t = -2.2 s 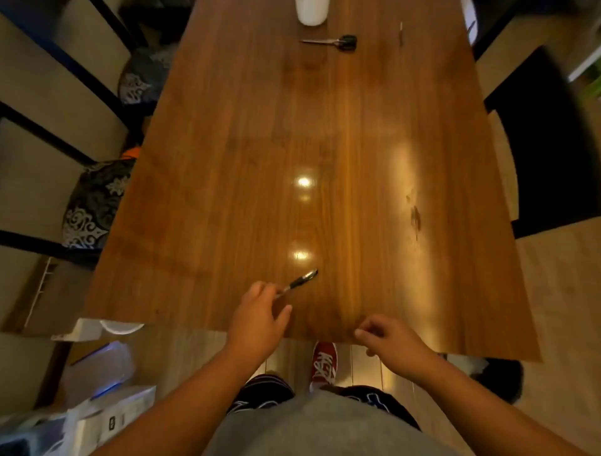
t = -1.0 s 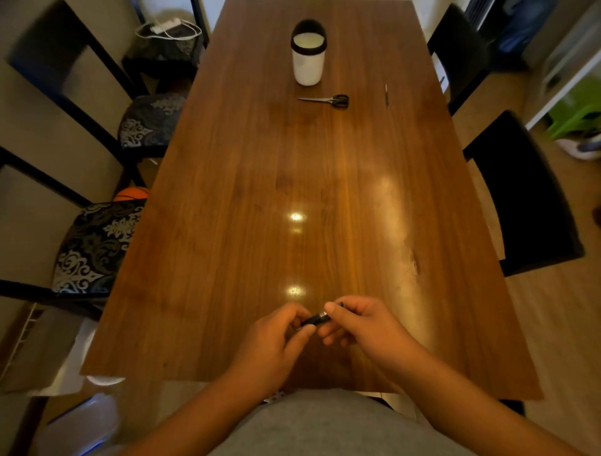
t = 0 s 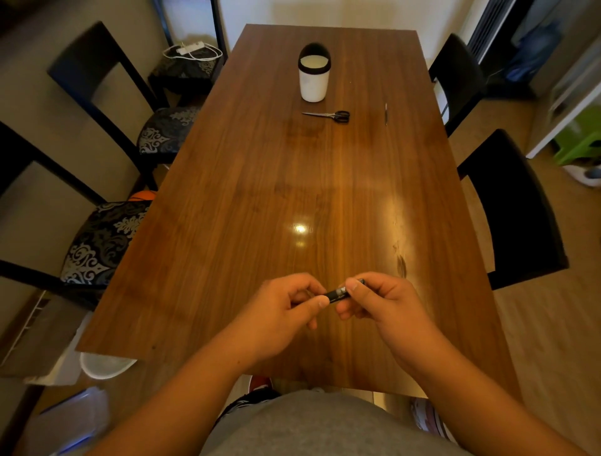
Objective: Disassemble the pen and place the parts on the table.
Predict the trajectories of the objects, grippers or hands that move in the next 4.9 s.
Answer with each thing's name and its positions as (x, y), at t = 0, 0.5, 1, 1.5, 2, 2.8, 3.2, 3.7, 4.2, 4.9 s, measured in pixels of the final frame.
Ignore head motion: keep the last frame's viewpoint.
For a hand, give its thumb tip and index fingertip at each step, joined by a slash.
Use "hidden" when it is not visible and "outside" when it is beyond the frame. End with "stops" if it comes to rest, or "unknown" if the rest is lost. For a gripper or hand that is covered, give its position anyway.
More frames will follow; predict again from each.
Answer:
clear pen barrel with black grip: (317, 301) (319, 312) (259, 290) (245, 307) (252, 311) (297, 339) (297, 342) (289, 333) (284, 335) (278, 336)
pen cap with black clip: (346, 291) (347, 302) (391, 269) (354, 317) (341, 321) hidden hidden hidden hidden hidden
small metal pen tip cone: hidden hidden (282, 274) (261, 286) (269, 290) (328, 327) (323, 329) (319, 322) (320, 319) (307, 324)
left hand: (326, 299)/(331, 301) (326, 305)/(332, 316) (264, 289)/(270, 295) (247, 303)/(256, 305) (255, 308)/(262, 308) (312, 341)/(315, 332) (307, 341)/(313, 338) (303, 338)/(307, 328) (298, 338)/(302, 329) (290, 340)/(296, 330)
right hand: (347, 280)/(336, 290) (350, 292)/(336, 300) (395, 264)/(385, 265) (348, 322)/(353, 321) (339, 328)/(343, 320) (327, 323)/(330, 342) (321, 323)/(324, 338) (322, 320)/(319, 324) (311, 327)/(315, 314) (304, 323)/(307, 328)

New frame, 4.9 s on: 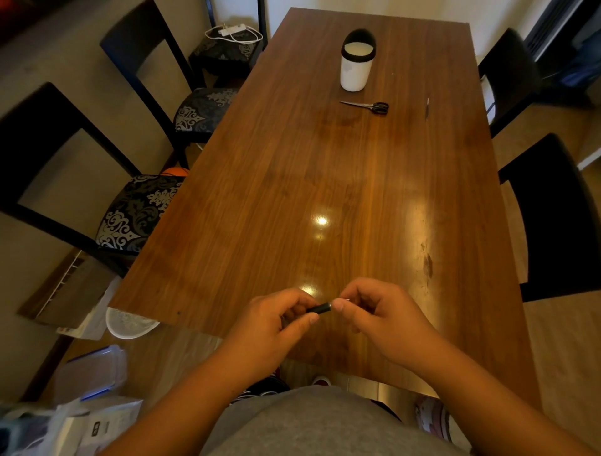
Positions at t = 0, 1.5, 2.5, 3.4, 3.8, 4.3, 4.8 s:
clear pen barrel with black grip: (306, 312) (269, 289) (316, 312) (291, 308) (279, 310) (266, 310) (268, 318)
small metal pen tip cone: (335, 305) hidden (361, 294) stops
empty clear ink cartridge: hidden (292, 278) (342, 297) (346, 270) (332, 290) (336, 292) (337, 292)
left hand: (317, 318)/(323, 310) (276, 292)/(279, 289) (319, 315)/(324, 313) (292, 310)/(297, 307) (280, 313)/(284, 309) (266, 314)/(271, 310) (272, 312)/(270, 321)
right hand: (333, 303)/(335, 309) (361, 296)/(361, 291) (334, 300)/(327, 298) (358, 253)/(357, 250) (334, 273)/(336, 278) (331, 274)/(340, 282) (365, 274)/(374, 268)

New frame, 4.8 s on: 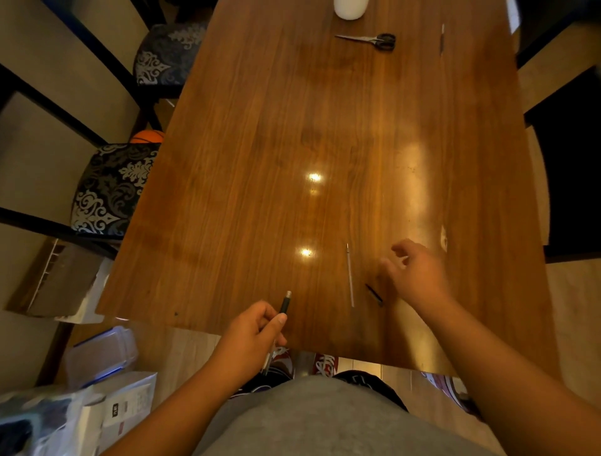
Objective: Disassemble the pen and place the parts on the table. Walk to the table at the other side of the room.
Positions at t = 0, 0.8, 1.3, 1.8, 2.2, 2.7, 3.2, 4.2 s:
clear pen barrel with black grip: (279, 322) (315, 280) (322, 274) (321, 276) (321, 276) (321, 276) hidden hidden
left hand: (282, 315)/(282, 326) (317, 275)/(311, 283) (325, 269)/(315, 276) (321, 329)/(314, 332) (297, 406)/(286, 404) outside outside outside
right hand: (381, 258)/(390, 248) (398, 336)/(424, 302) (396, 336)/(424, 302) (405, 368)/(418, 356) outside outside outside outside

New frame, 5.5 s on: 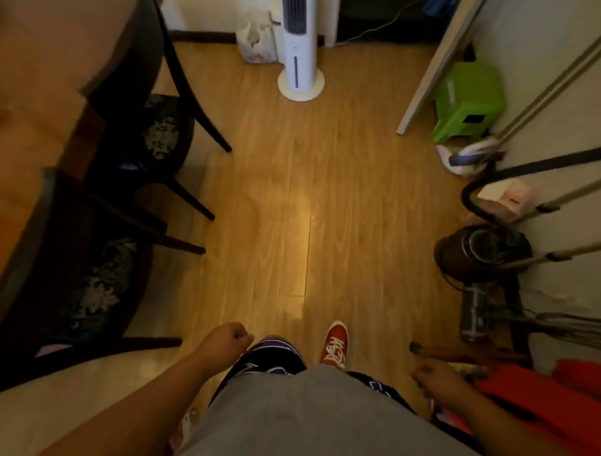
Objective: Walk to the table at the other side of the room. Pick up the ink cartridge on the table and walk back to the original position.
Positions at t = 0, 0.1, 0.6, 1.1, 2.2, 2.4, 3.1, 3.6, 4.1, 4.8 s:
ink cartridge filled with black ink: hidden hidden (2, 118) (2, 118) (2, 118) (2, 118) outside outside (51, 49) (132, 82)
left hand: (252, 335)/(247, 344) (244, 327)/(240, 337) (203, 252)/(200, 262) (206, 143)/(204, 154) (53, 76)/(56, 86) (56, 92)/(34, 103) (52, 98)/(27, 118) (58, 104)/(36, 124) (74, 111)/(52, 125) (243, 134)/(248, 131)
right hand: (418, 379)/(424, 387) (402, 332)/(408, 339) (335, 185)/(337, 189) (341, 133)/(347, 139) (60, 21)/(64, 31) (37, 48)/(41, 55) outside outside (43, 42)/(40, 47) (130, 74)/(135, 72)

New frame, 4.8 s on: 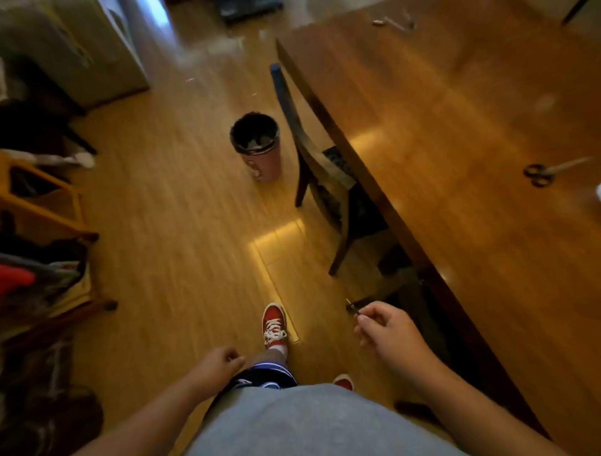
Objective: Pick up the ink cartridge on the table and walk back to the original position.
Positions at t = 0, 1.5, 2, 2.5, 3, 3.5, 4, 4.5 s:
ink cartridge filled with black ink: (360, 314) (141, 123) (119, 82) (173, 57) (187, 12) (223, 4) (273, 7) outside
left hand: (243, 360)/(240, 369) (66, 210)/(65, 217) (26, 143)/(26, 150) (86, 56)/(86, 61) (105, 32)/(102, 35) outside outside outside
right hand: (357, 316)/(351, 321) (136, 119)/(134, 123) (115, 78)/(111, 82) (170, 53)/(164, 53) (185, 8)/(181, 7) (220, 0)/outside (270, 2)/outside outside

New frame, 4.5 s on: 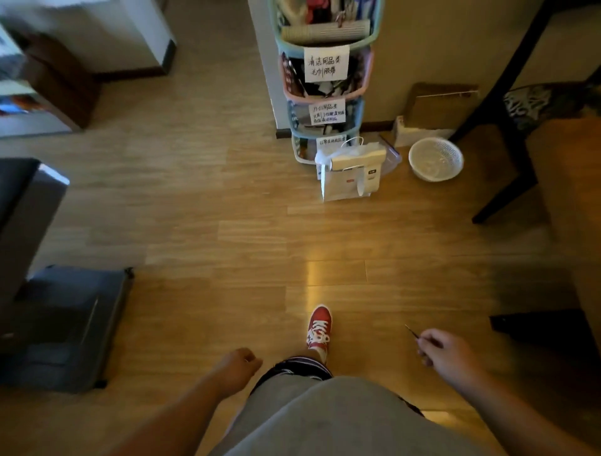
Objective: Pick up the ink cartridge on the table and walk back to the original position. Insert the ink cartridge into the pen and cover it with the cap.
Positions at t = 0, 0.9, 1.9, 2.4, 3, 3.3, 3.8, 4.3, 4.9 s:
ink cartridge filled with black ink: (418, 337) (577, 312) outside outside outside outside outside outside outside
left hand: (258, 360)/(252, 371) (438, 215)/(431, 218) outside outside outside outside outside outside outside
right hand: (419, 342)/(413, 351) (581, 317)/(568, 318) outside outside outside outside outside outside outside

